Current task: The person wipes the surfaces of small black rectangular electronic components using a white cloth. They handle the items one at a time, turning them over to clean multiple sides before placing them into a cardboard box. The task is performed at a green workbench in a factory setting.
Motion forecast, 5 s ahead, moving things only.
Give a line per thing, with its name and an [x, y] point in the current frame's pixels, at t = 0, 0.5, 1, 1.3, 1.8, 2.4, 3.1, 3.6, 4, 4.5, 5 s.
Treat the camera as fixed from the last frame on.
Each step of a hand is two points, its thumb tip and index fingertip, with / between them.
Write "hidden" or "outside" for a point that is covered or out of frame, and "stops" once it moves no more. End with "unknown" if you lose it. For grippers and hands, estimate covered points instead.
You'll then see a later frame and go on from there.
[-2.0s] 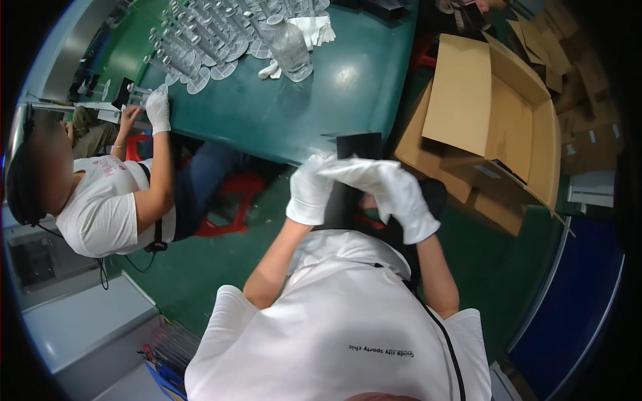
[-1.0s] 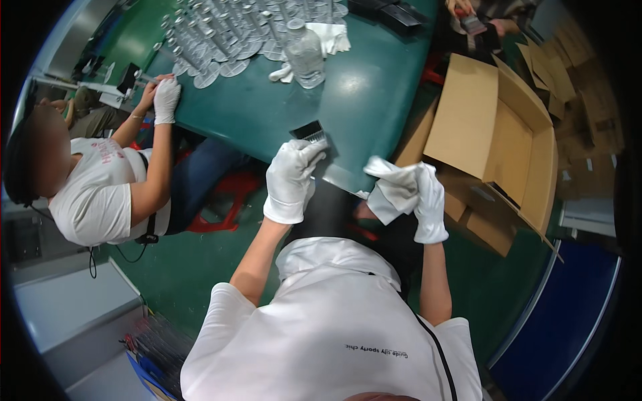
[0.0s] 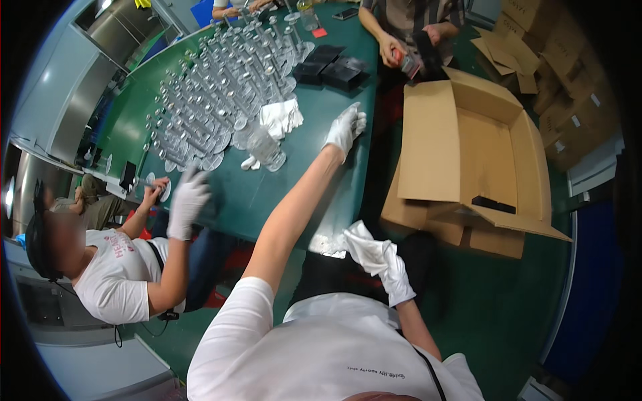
white wiping cloth: [365, 248] [392, 255] [397, 252] [398, 255] [382, 228] [305, 190] [356, 206] [350, 201] [294, 262] [341, 205] [328, 217]
black rectangular plastic part: [351, 67] [351, 67] [334, 80] [325, 108] [315, 189] [325, 203] [339, 222] [326, 229] [334, 217] hidden hidden
black rectangular plastic part: [339, 77] [339, 77] [318, 85] [306, 109] [298, 124] stops
left hand: [354, 105]/[359, 104] [365, 74]/[359, 82] [332, 89]/[333, 96] [318, 119]/[322, 122] [301, 210]/[290, 197] [294, 208]/[309, 196] [346, 241]/[344, 226] [344, 242]/[342, 226] [336, 244]/[339, 234] [307, 222]/[319, 215] [312, 224]/[326, 214]
right hand: [385, 247]/[371, 248] [415, 251]/[398, 251] [418, 248]/[403, 247] [421, 247]/[404, 244] [394, 223]/[382, 217] [303, 222]/[292, 204] [371, 192]/[337, 193] [334, 224]/[328, 206] [308, 273]/[302, 253] [314, 222]/[310, 206] [326, 258]/[315, 243]

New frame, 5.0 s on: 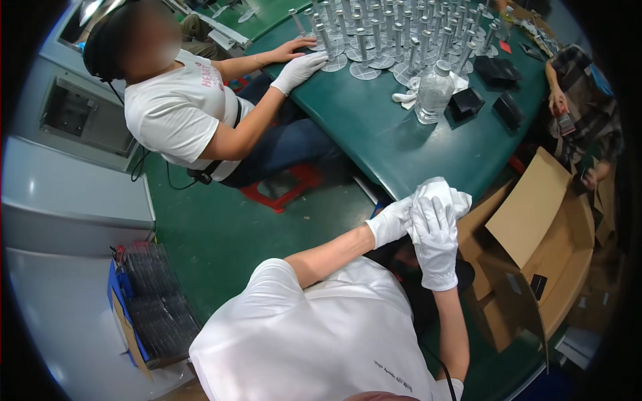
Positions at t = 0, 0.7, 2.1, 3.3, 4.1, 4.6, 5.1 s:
white wiping cloth: [443, 197] [447, 198] [429, 257] [445, 187] [475, 234] [460, 206] [373, 268]
black rectangular plastic part: hidden [415, 199] [392, 110] [392, 110] hidden hidden hidden
black rectangular plastic part: [464, 104] [464, 104] [468, 102] [454, 171] [446, 223] [422, 218] [441, 221]
left hand: [419, 191]/[435, 192] [418, 202]/[418, 185] [454, 107]/[458, 112] [416, 195]/[424, 178] [423, 231]/[432, 227] [412, 229]/[431, 219] [413, 233]/[420, 228]
right hand: [414, 229]/[417, 211] [419, 219]/[423, 204] [456, 252]/[434, 238] [409, 209]/[412, 183] [482, 224]/[475, 205] [441, 217]/[454, 203] [368, 280]/[372, 258]

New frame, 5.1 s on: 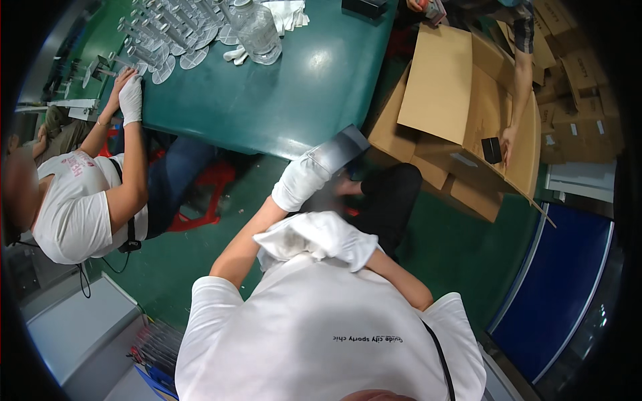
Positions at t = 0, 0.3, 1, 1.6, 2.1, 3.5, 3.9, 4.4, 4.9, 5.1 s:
white wiping cloth: [298, 236] [382, 130] [336, 185] [335, 115] [401, 162] [374, 172] [388, 180] [382, 181] [370, 60] [300, 82]
black rectangular plastic part: [341, 148] [331, 131] [321, 124] [314, 123] [304, 114] hidden hidden hidden hidden hidden
black rectangular plastic part: [364, 6] [364, 6] [364, 6] [364, 6] [364, 6] [364, 6] [337, 3] [283, 86] [274, 101] [274, 101]
black rectangular plastic part: hidden hidden outside outside outside outside [355, 26] [327, 120] [314, 101] [304, 120]
left hand: [324, 174]/[328, 165] [327, 158]/[334, 146] [322, 143]/[327, 130] [331, 150]/[337, 140] [301, 137]/[303, 122] [385, 35]/[385, 4] [383, 5]/outside [321, 118]/[343, 102] [297, 140]/[316, 131] [287, 113]/[313, 104]
right hand: [302, 249]/[291, 228] [392, 150]/[398, 126] [355, 169]/[346, 157] [340, 133]/[336, 121] [435, 144]/[406, 144] [415, 163]/[375, 148] [424, 174]/[389, 158] [406, 166]/[378, 149] [364, 74]/[361, 55] [301, 103]/[293, 75]

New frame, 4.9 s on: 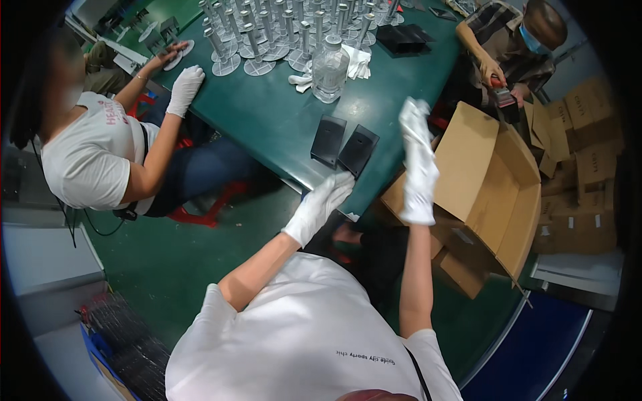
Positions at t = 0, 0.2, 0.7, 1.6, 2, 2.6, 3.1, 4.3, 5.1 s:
white wiping cloth: [415, 130] [350, 129] [368, 235] [377, 186] [305, 259] [374, 182] [411, 200] [346, 108] [408, 168]
black rectangular plastic part: [328, 140] [328, 140] [328, 140] [328, 140] [328, 140] [328, 140] [328, 140] [323, 135] [358, 177]
black rectangular plastic part: [358, 150] [342, 163] [356, 168] [352, 205] [371, 200] [371, 196] [371, 192] [277, 107] [277, 107]
left hand: [331, 179]/[347, 176] [329, 151]/[350, 151] [348, 170]/[353, 167] [352, 220]/[359, 209] [363, 229]/[370, 207] [356, 202]/[360, 193] [359, 222]/[365, 208] [291, 141]/[314, 144] [354, 195]/[354, 193]
right hand: [407, 142]/[408, 124] [343, 147]/[346, 121] [394, 223]/[386, 214] [364, 204]/[369, 185] [315, 257]/[307, 244] [336, 200]/[336, 180] [405, 211]/[410, 193] [330, 124]/[335, 106] [401, 187]/[402, 169]

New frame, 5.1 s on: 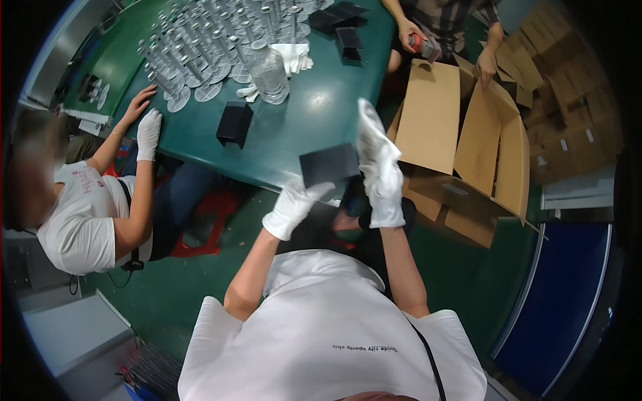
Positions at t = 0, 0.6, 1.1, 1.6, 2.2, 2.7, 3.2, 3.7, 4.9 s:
white wiping cloth: [373, 140] [369, 170] [327, 167] [365, 157] [288, 186] [311, 139] [324, 157] [353, 205] [378, 208]
black rectangular plastic part: [329, 164] [325, 169] [324, 166] [323, 161] [320, 158] [300, 152] [278, 146] [256, 140] hidden
black rectangular plastic part: [349, 44] [349, 44] [349, 44] [349, 44] [349, 44] [349, 44] [349, 44] [349, 44] [324, 32]
left hand: [328, 183]/[328, 181] [309, 195]/[308, 195] [317, 195]/[321, 182] [325, 179]/[323, 172] [300, 186]/[299, 177] [321, 177]/[323, 163] [327, 179]/[327, 177] [270, 162]/[258, 162] [316, 34]/[324, 34]
right hand: [371, 161]/[368, 143] [400, 154]/[376, 147] [296, 201]/[293, 184] [387, 158]/[378, 145] [303, 197]/[288, 186] [322, 157]/[314, 136] [335, 162]/[326, 156] [375, 208]/[366, 201] [391, 206]/[365, 196]

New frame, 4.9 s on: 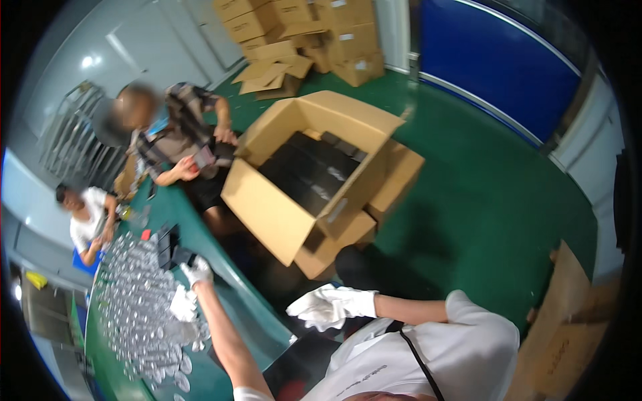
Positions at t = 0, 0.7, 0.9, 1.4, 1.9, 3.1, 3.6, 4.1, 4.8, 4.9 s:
white wiping cloth: [315, 307] [303, 292] [255, 285] [246, 328] [306, 339] [266, 348] [236, 314] [280, 358] [271, 334] [276, 332]
black rectangular plastic part: [184, 258] [235, 310] [258, 329] [257, 330] [256, 332] [249, 326] [256, 342] [260, 340] [246, 352] [248, 351]
left hand: [182, 266]/[185, 260] [239, 318]/[239, 313] [269, 337]/[267, 334] [254, 339]/[249, 323] [252, 339]/[257, 324] [279, 338]/[265, 336] [275, 339]/[266, 337] [277, 351]/[273, 347] [269, 342]/[264, 341] [270, 342]/[264, 341]
right hand: [317, 296]/[302, 312] [304, 275]/[292, 276] [267, 296]/[260, 291] [264, 345]/[246, 337] [293, 325]/[286, 328] [283, 367]/[260, 367] [245, 326]/[229, 319] [280, 359]/[270, 356] [263, 328]/[260, 325] [266, 326]/[262, 323]

